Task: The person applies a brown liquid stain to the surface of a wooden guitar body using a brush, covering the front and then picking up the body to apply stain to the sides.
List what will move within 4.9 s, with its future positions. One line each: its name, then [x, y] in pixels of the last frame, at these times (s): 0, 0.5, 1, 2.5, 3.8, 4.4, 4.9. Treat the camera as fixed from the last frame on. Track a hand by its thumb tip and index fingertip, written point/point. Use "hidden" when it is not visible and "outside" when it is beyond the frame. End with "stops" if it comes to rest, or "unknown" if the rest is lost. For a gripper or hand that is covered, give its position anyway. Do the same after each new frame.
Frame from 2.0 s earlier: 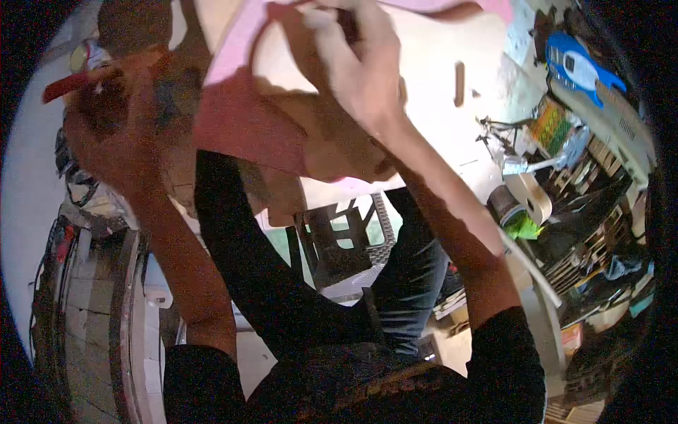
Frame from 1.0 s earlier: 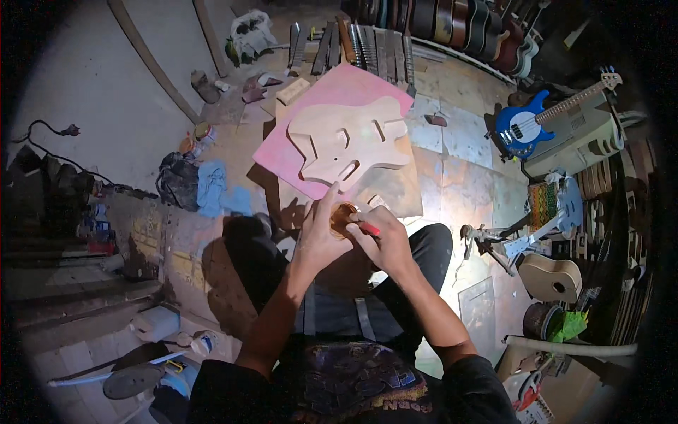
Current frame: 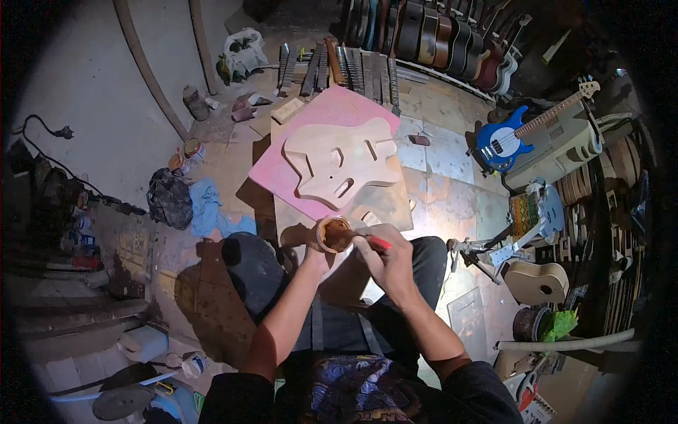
clear plastic cup of brown stain: [335, 235] [336, 229] [333, 217] [328, 195] [303, 168] [260, 161] [255, 162]
red-tipped paintbrush: [362, 237] [350, 229] [350, 214] [359, 191] [357, 163] [335, 135] [337, 131]
left hand: [323, 218]/[338, 218] [324, 215]/[343, 215] [316, 203]/[336, 204] [311, 182]/[332, 182] [284, 162]/[297, 156] [244, 160]/[253, 152] [238, 162]/[247, 153]
right hand: [358, 240]/[361, 233] [345, 235]/[348, 226] [343, 220]/[346, 211] [360, 185]/[357, 187] [379, 163]/[370, 166] [336, 136]/[338, 134] [336, 133]/[338, 131]

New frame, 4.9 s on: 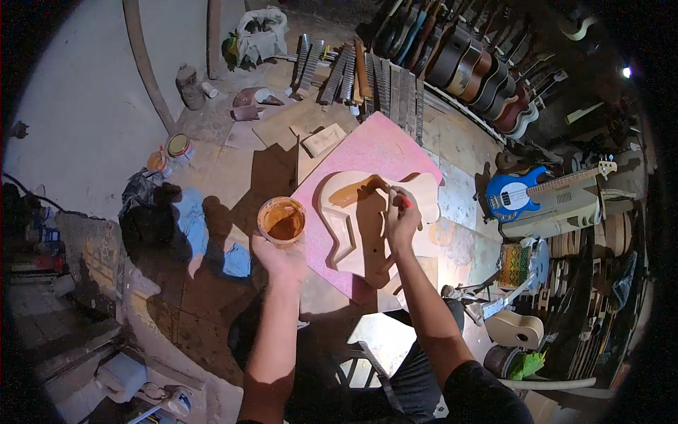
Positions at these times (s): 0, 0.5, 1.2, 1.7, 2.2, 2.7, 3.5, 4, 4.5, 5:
clear plastic cup of brown stain: [282, 222] [285, 221] [286, 220] [286, 220] [287, 218] [294, 218] [294, 217] [292, 215] [302, 214] [308, 213]
red-tipped paintbrush: [390, 192] [374, 184] [346, 203] [398, 185] [424, 197] [406, 197] [380, 207] [362, 206] [377, 221] [379, 239]
left hand: [257, 217]/[270, 204] [260, 216]/[274, 203] [258, 215]/[273, 203] [258, 216]/[271, 203] [265, 213]/[277, 201] [276, 210]/[287, 199] [271, 209]/[284, 197] [268, 210]/[280, 198] [275, 211]/[288, 198] [284, 209]/[296, 197]
right hand: [389, 195]/[390, 191] [375, 186]/[374, 184] [348, 206]/[348, 200] [402, 182]/[399, 184] [428, 194]/[423, 195] [405, 200]/[406, 197] [380, 202]/[378, 204] [367, 207]/[366, 207] [380, 224]/[381, 221] [377, 242]/[379, 240]

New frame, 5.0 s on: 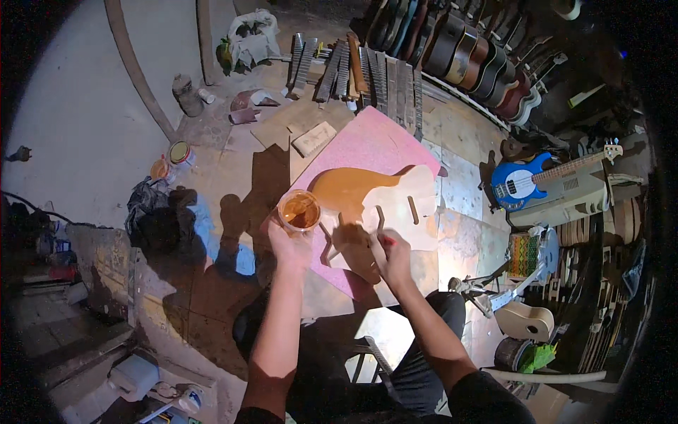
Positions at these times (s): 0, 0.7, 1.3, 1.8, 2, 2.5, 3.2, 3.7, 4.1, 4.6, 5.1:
clear plastic cup of brown stain: [299, 212] [304, 230] [322, 239] [324, 225] [322, 223] [277, 212] [276, 212] [277, 211] [283, 207] [283, 205] [278, 208]
red-tipped paintbrush: [372, 234] [408, 257] [350, 251] [362, 245] [370, 232] [364, 223] [338, 234] [346, 240] [345, 224] [340, 212] [349, 232]
left hand: [275, 209]/[286, 197] [282, 216]/[303, 211] [305, 216]/[318, 216] [299, 214]/[310, 213] [294, 212]/[306, 211] [249, 216]/[263, 208] [245, 219]/[260, 207] [246, 217]/[260, 207] [249, 214]/[267, 205] [244, 215]/[266, 202] [241, 218]/[263, 202]
right hand: [370, 238]/[372, 235] [413, 263]/[411, 257] [348, 253]/[348, 242] [360, 251]/[360, 239] [378, 234]/[375, 229] [370, 231]/[369, 224] [345, 251]/[339, 234] [351, 251]/[343, 235] [343, 234]/[344, 225] [343, 223]/[341, 211] [352, 235]/[349, 228]

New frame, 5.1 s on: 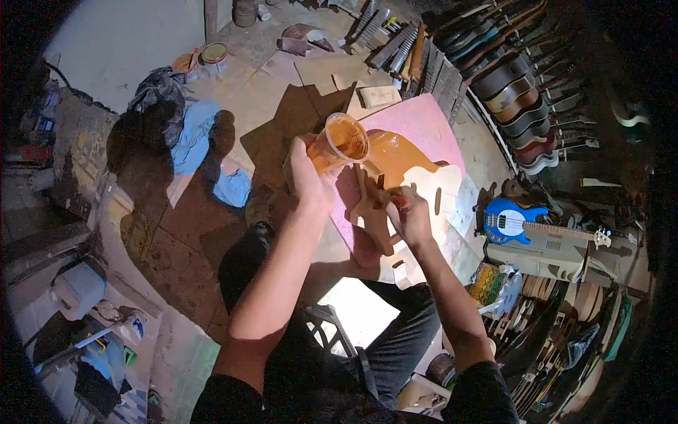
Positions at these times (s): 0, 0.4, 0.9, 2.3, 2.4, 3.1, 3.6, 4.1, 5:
right hand: [390, 201]/[390, 193] [387, 202]/[390, 195] [380, 216]/[381, 199] [388, 204]/[395, 195] [384, 200]/[394, 193] [379, 194]/[390, 200] [386, 200]/[394, 206] [392, 191]/[400, 201] [391, 200]/[396, 211]

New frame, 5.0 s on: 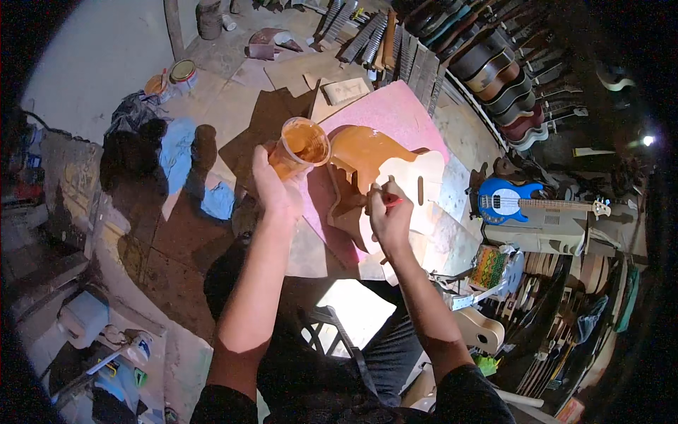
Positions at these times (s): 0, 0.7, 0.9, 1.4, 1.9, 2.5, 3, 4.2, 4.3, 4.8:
clear plastic cup of brown stain: [300, 147] [301, 151] [299, 150] [294, 150] [308, 266] [339, 315] [334, 308] [302, 164] [287, 162] [289, 155]
red-tipped paintbrush: [373, 199] [367, 192] [356, 175] [396, 208] [423, 306] [374, 350] [382, 353] [379, 239] [380, 235] [377, 243]
left hand: [260, 143]/[277, 139] [264, 145]/[281, 137] [267, 144]/[280, 134] [271, 139]/[291, 131] [320, 258]/[321, 250] [336, 298]/[353, 303] [328, 290]/[345, 295] [276, 152]/[292, 145] [266, 150]/[281, 141] [267, 140]/[279, 133]
right hand: [366, 196]/[373, 207] [363, 187]/[374, 196] [353, 179]/[365, 184] [406, 206]/[402, 212] [446, 305]/[435, 302] [368, 356]/[372, 349] [379, 357]/[381, 346] [383, 238]/[376, 236] [386, 238]/[382, 235] [380, 246]/[380, 240]

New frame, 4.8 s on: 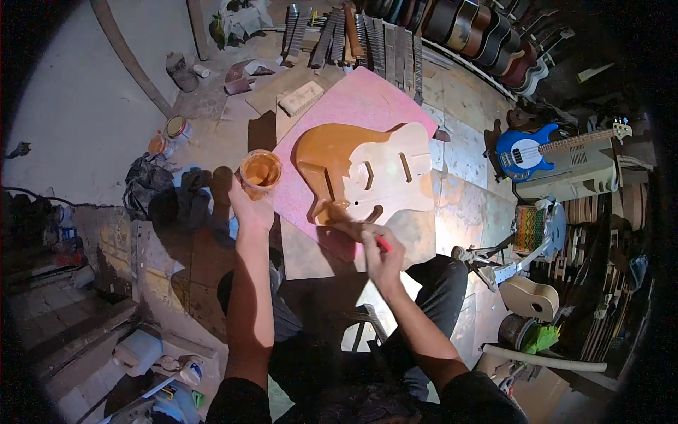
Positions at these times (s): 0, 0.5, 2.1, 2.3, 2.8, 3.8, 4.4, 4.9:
red-tipped paintbrush: [361, 232] [357, 232] [378, 197] [343, 175] [338, 166] [346, 154] [375, 201] [384, 226]
right hand: [364, 234]/[364, 229] [358, 236]/[360, 232] [375, 199]/[375, 198] [349, 178]/[352, 176] [334, 166]/[338, 165] [357, 149]/[357, 152] [376, 195]/[383, 201] [384, 220]/[388, 222]

